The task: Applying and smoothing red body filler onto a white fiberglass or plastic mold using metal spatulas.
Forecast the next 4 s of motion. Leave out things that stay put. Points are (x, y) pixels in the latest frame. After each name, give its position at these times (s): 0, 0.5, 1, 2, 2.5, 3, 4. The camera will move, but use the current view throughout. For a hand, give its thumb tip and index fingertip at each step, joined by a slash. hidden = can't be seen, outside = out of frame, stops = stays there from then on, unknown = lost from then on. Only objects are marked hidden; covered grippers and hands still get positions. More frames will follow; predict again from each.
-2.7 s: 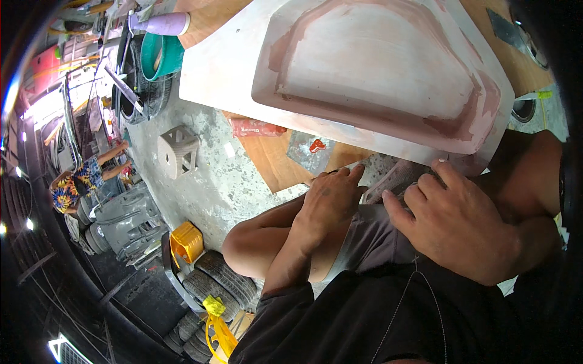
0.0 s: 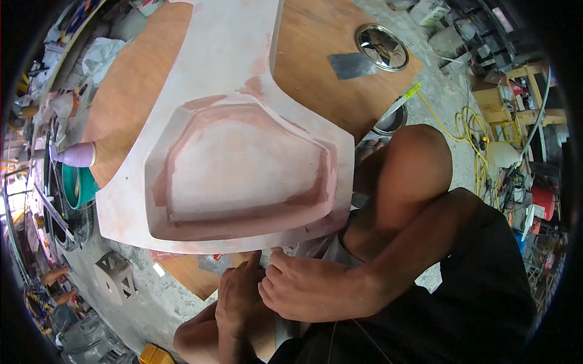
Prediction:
right hand: (290, 293)/(288, 278) (291, 292)/(290, 279) (328, 288)/(291, 292) (298, 278)/(279, 271) (298, 285)/(281, 279) (300, 284)/(282, 276) (301, 280)/(280, 273)

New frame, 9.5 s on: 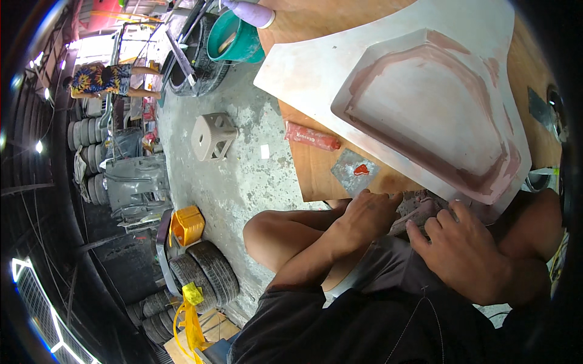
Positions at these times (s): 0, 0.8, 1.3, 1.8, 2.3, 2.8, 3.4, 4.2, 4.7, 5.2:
right hand: (431, 246)/(419, 225) (430, 246)/(419, 225) (431, 246)/(418, 226) (430, 246)/(418, 226) (431, 248)/(420, 226) (429, 248)/(420, 225) (427, 250)/(426, 230) (421, 256)/(419, 232) (419, 258)/(417, 234) (416, 264)/(416, 239)

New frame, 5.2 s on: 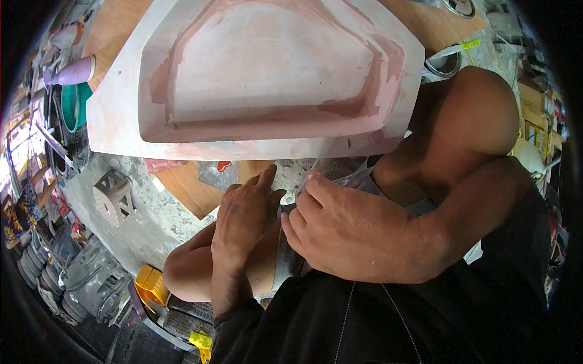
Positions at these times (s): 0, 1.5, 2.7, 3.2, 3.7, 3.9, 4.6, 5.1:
square metal spatula with red filler blob: (218, 174) (214, 175) (211, 170) (212, 170) (212, 168) (211, 170) (215, 166) (208, 183)
dark metal spatula blade: hidden hidden hidden (439, 55) (444, 56) (446, 51) (486, 51) (504, 40)
left hand: (280, 193)/(273, 169) (200, 177)/(192, 168) (199, 175)/(192, 165) (198, 177)/(190, 165) (200, 175)/(192, 169) (201, 175)/(192, 167) (204, 177)/(198, 170) (197, 200)/(197, 187)
right hand: (324, 237)/(308, 211) (411, 192)/(406, 178) (457, 71)/(439, 60) (450, 64)/(442, 62) (476, 62)/(463, 56) (485, 58)/(470, 49) (503, 59)/(493, 44) (517, 51)/(512, 37)

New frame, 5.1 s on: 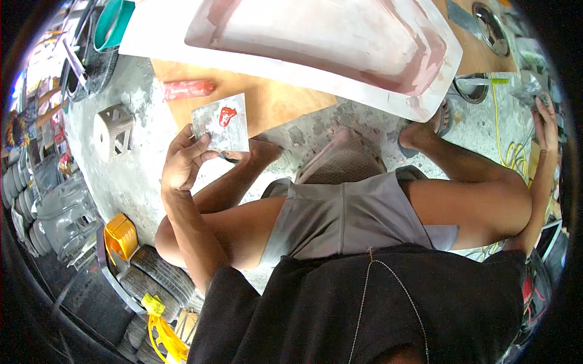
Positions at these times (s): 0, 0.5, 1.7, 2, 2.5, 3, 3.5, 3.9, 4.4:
square metal spatula with red filler blob: (221, 124) (145, 108) (122, 69) (114, 79) (159, 49) (161, 48) (136, 51) (151, 55) (208, 61)
dark metal spatula blade: (529, 88) hidden outside outside outside (243, 26) (205, 44) (219, 2) outside
left hand: (205, 137)/(209, 126) (145, 149)/(135, 108) (126, 114)/(118, 65) (117, 123)/(105, 70) (161, 81)/(155, 59) (165, 66)/(163, 53) (131, 86)/(126, 53) (147, 90)/(143, 56) (188, 81)/(193, 53)

